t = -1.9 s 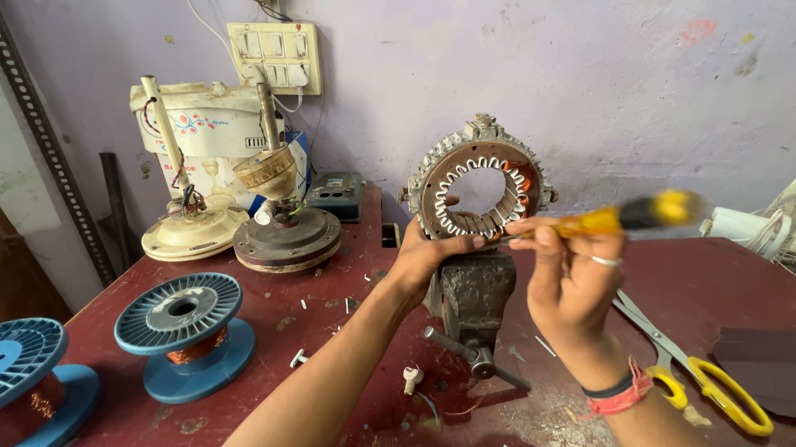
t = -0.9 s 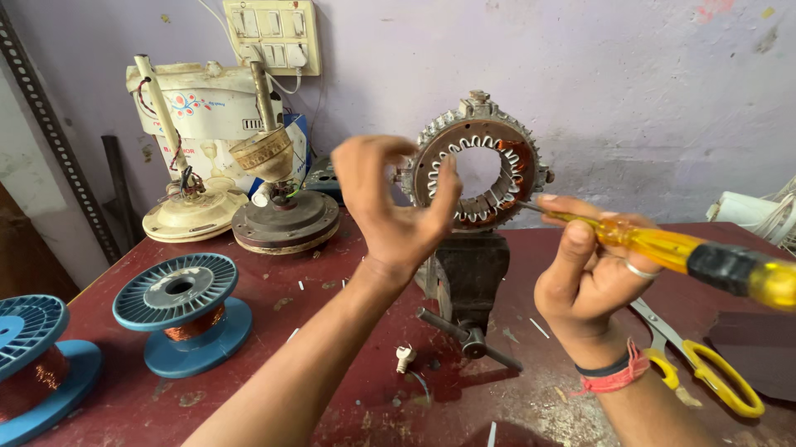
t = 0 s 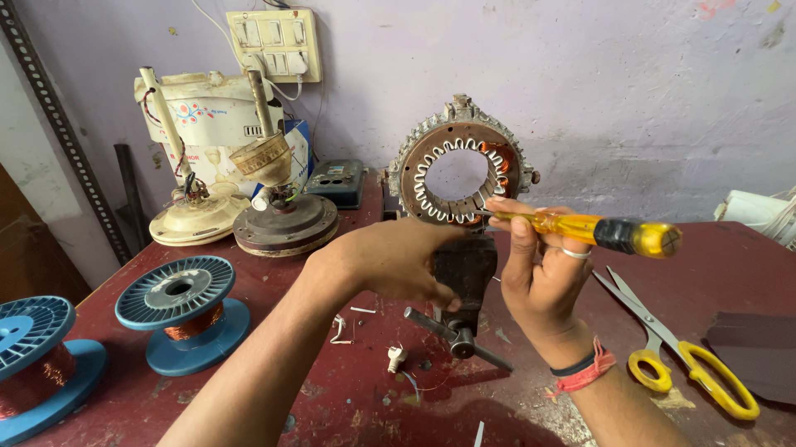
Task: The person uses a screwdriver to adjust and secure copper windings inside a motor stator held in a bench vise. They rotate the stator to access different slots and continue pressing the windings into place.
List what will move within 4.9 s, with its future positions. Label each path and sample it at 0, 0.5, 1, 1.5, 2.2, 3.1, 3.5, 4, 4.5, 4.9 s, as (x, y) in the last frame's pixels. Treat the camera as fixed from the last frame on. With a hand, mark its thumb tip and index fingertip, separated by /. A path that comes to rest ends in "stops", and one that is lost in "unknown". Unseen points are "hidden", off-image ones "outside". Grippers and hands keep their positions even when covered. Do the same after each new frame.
yellow-handled screwdriver: (572, 226) (567, 229) (551, 220) (577, 218) (574, 234) (550, 273) (546, 275) (526, 277) (574, 271) (568, 246)
left hand: (451, 305)/(469, 228) (449, 288)/(461, 216) (439, 289)/(445, 238) (427, 222)/(406, 172) (452, 220)/(442, 194) (452, 223)/(441, 199) (454, 228)/(448, 204) (453, 228)/(441, 193) stops
right hand: (518, 219)/(535, 212) (513, 223)/(516, 218) (505, 218)/(534, 210) (520, 219)/(554, 209) (514, 224)/(549, 215) (501, 243)/(525, 241) (497, 242)/(522, 239) (486, 234)/(509, 239) (505, 239)/(538, 236) (504, 228)/(533, 223)

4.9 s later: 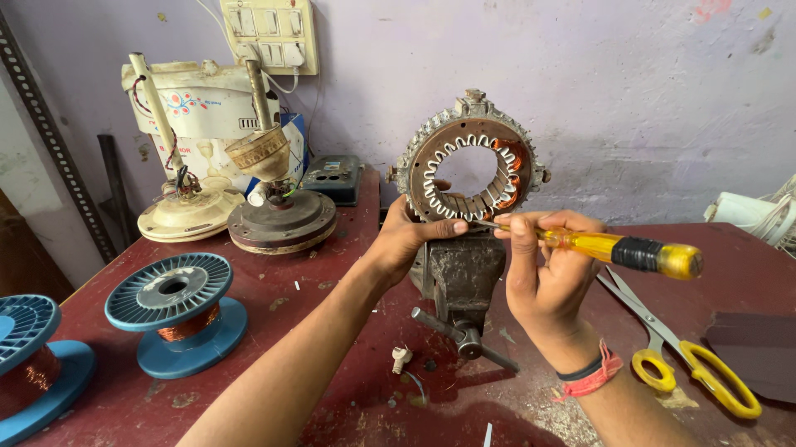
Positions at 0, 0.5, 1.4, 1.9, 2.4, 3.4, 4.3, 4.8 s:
yellow-handled screwdriver: (585, 243) (575, 260) (505, 293) (483, 301) (490, 274) (533, 317) (535, 317) (546, 322)
left hand: (465, 228)/(449, 187) (459, 223)/(442, 194) (456, 222)/(444, 195) (455, 225)/(443, 195) (454, 226)/(443, 195) (473, 224)/(458, 193) (469, 220)/(457, 191) (470, 226)/(463, 195)
right hand: (518, 224)/(548, 219) (501, 233)/(535, 229) (457, 240)/(482, 247) (444, 240)/(458, 246) (457, 231)/(468, 231) (491, 227)/(510, 242) (504, 223)/(519, 242) (505, 228)/(525, 242)

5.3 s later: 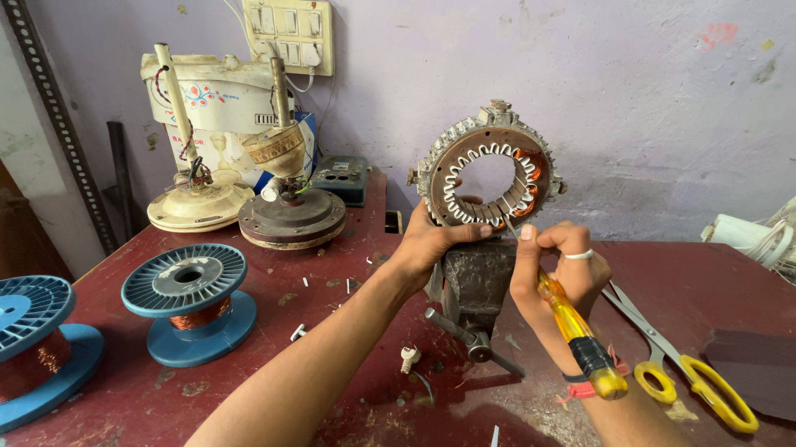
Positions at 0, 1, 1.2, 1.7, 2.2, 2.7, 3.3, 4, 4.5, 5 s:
yellow-handled screwdriver: (565, 313) (565, 320) (564, 324) (557, 303) (551, 289) (564, 293) (595, 316) (539, 295) (533, 316) (525, 341)
round metal motor stator: (488, 171) (485, 172) (484, 173) (487, 172) (484, 173) (484, 172) (484, 170) (481, 167) (456, 208) (455, 237)
left hand: (487, 232)/(468, 193) (483, 229)/(460, 192) (485, 232)/(463, 192) (481, 235)/(466, 193) (481, 235)/(466, 194) (483, 236)/(466, 194) (481, 235)/(466, 195) (479, 230)/(465, 193) (454, 246)/(442, 212) (454, 269)/(449, 245)
right hand: (528, 227)/(546, 243) (522, 234)/(541, 250) (519, 236)/(536, 252) (501, 236)/(519, 238) (510, 237)/(512, 228) (520, 239)/(520, 236) (534, 249)/(535, 249) (510, 265)/(515, 260) (527, 294)/(530, 292) (512, 408)/(513, 390)

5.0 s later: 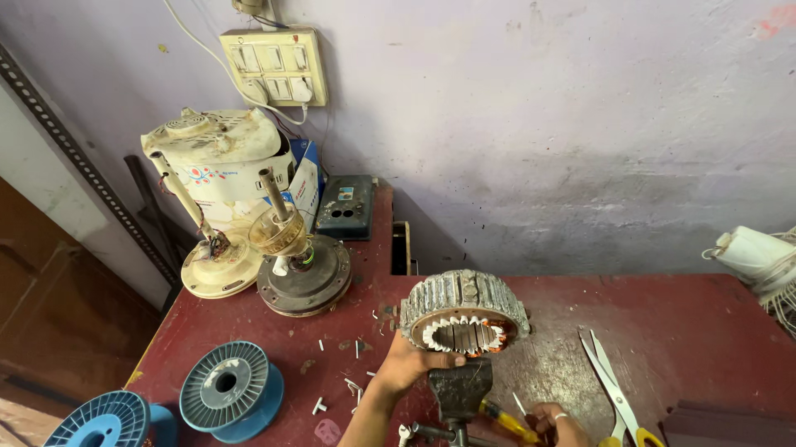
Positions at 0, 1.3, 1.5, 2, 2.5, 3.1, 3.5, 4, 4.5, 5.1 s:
round metal motor stator: (464, 315) (472, 330) (477, 331) (472, 332) (474, 331) (476, 332) (479, 330) (481, 334) (481, 329) (481, 328)
left hand: (461, 365)/(457, 318) (472, 382)/(435, 342) (470, 421)/(425, 380) outside outside outside/(446, 439) (511, 440)/(501, 437) outside outside outside
right hand: (523, 444)/(526, 417) (489, 383)/(482, 342) (488, 383)/(478, 342) (484, 384)/(475, 346) (482, 387)/(474, 346) (486, 386)/(475, 344) (490, 385)/(482, 336) stops

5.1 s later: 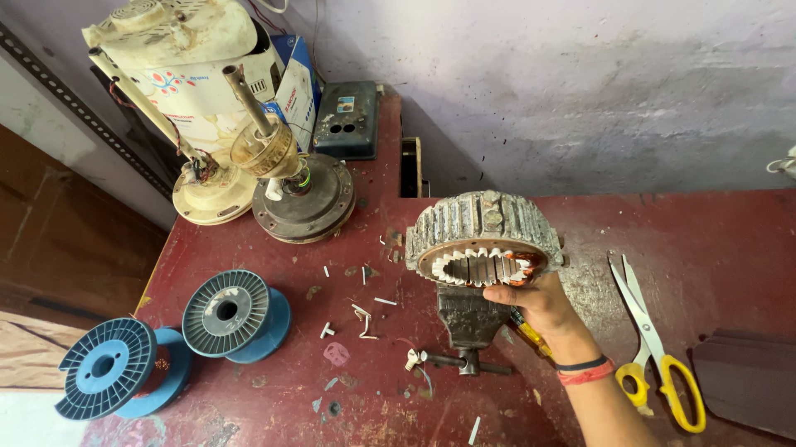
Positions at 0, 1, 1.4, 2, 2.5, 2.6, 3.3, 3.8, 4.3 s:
thin copper wire strand: hidden (496, 351) (497, 353) (502, 340) (505, 346) (509, 339) (484, 264) (482, 251) (501, 298)
left hand: outside/(447, 416) (463, 357)/(495, 329) (474, 349)/(502, 327) (481, 350)/(505, 323) (489, 336)/(497, 318) (491, 328)/(495, 312) (365, 221)/(401, 229) (446, 183)/(463, 222) (446, 190)/(460, 219)
right hand: (492, 294)/(488, 255) (496, 374)/(492, 375) (488, 386)/(490, 387) (494, 363)/(506, 359) (512, 378)/(518, 361) (524, 365)/(530, 348) (493, 277)/(497, 266) (484, 262)/(490, 252) (498, 320)/(505, 306)

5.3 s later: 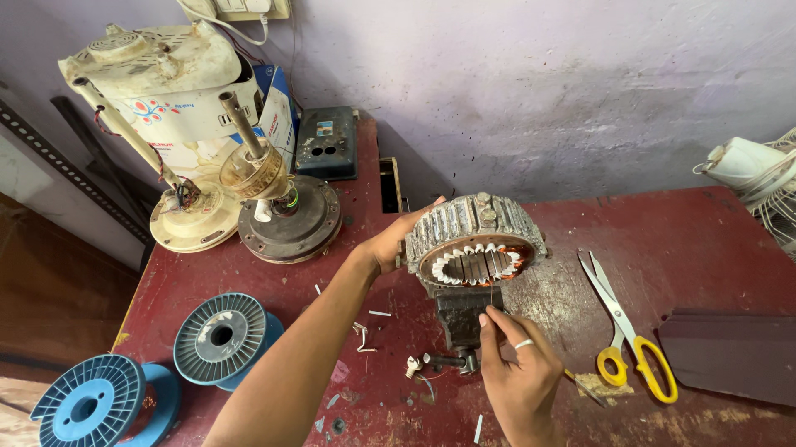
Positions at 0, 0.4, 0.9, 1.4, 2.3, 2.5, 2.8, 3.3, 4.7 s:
round metal motor stator: (476, 243) (474, 244) (474, 242) (468, 249) (471, 245) (473, 247) (473, 248) (470, 245) (480, 265)
thin copper wire strand: (491, 296) (490, 298) hidden hidden (490, 333) (473, 387) (481, 396) (491, 317) hidden
left hand: (437, 201)/(462, 219) (433, 223)/(451, 223) (440, 295)/(436, 241) (464, 290)/(458, 258) (481, 367)/(487, 354) (470, 403)/(472, 384) (452, 444)/(445, 419) (501, 330)/(488, 333) (484, 321)/(460, 278)
right hand: (485, 322)/(491, 310) (477, 332)/(487, 317) (525, 292)/(523, 226) (478, 296)/(475, 258) (491, 290)/(482, 252) (483, 297)/(474, 262) (479, 299)/(473, 266) (478, 296)/(473, 262) (472, 321)/(495, 278)

